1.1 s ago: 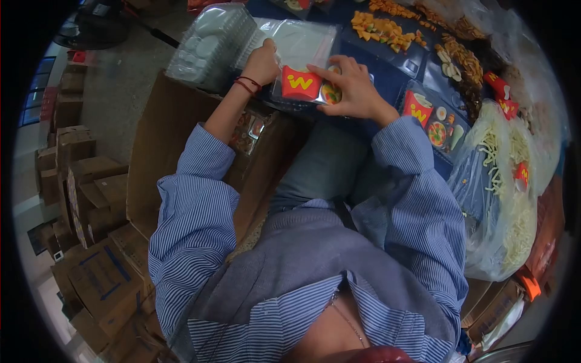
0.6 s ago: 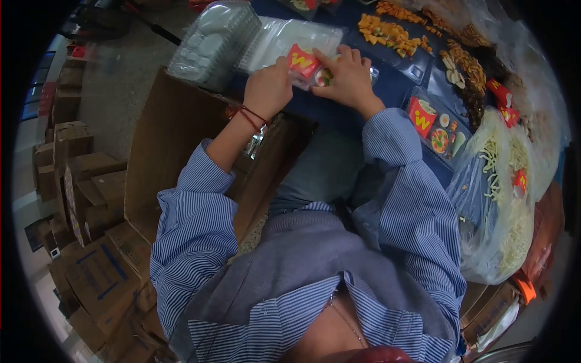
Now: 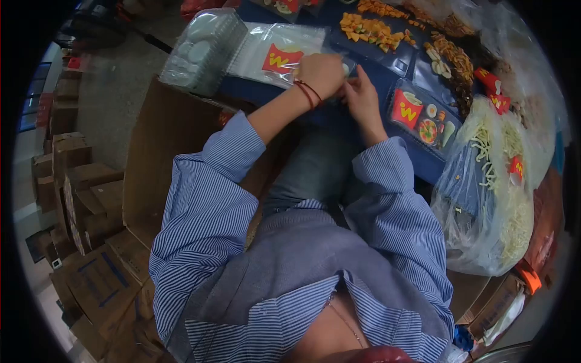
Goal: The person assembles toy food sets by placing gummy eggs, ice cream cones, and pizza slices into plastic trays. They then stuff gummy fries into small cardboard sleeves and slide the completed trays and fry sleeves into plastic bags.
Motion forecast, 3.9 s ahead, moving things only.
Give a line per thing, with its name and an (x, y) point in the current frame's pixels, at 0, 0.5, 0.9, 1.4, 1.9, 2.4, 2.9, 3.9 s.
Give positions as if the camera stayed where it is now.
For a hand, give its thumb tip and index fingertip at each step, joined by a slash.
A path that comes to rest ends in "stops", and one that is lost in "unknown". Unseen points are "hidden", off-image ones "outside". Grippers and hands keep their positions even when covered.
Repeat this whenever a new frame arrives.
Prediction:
clear tray of toy food with red fry sleeve: (307, 65) (333, 97) (329, 96) (333, 97) (331, 97) (334, 101) (332, 95) outside
clear plastic bag: (298, 60) (333, 104) (330, 101) (333, 104) (332, 102) (335, 107) (332, 95) outside
left hand: (342, 75)/(332, 71) (321, 150)/(332, 160) (304, 141)/(312, 146) (305, 140)/(311, 146) (305, 140)/(310, 145) (312, 155)/(315, 150) (306, 124)/(306, 130) (287, 15)/(267, 1)
right hand: (341, 82)/(352, 69) (324, 139)/(317, 117) (315, 156)/(314, 149) (323, 150)/(330, 144) (380, 143)/(375, 144) (405, 204)/(409, 188) (345, 138)/(340, 120) (408, 111)/(414, 89)

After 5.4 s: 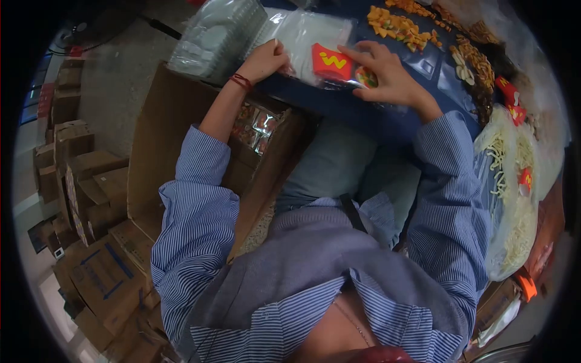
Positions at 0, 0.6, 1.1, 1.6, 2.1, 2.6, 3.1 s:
clear tray of toy food with red fry sleeve: (357, 72) (336, 60) (345, 61) (343, 65) (372, 66) (341, 93) (340, 84)
clear plastic bag: (304, 45) (304, 46) (305, 40) (307, 44) (361, 60) (341, 99) (342, 92)
left hand: (290, 56)/(281, 58) (285, 66)/(276, 62) (304, 64)/(299, 60) (324, 51)/(311, 50) (396, 114)/(388, 108) (336, 154)/(343, 164) (319, 143)/(323, 150)
right hand: (359, 92)/(343, 49) (335, 76)/(321, 40) (333, 78)/(324, 40) (372, 68)/(392, 51) (395, 104)/(414, 82) (341, 139)/(325, 118) (329, 154)/(330, 148)

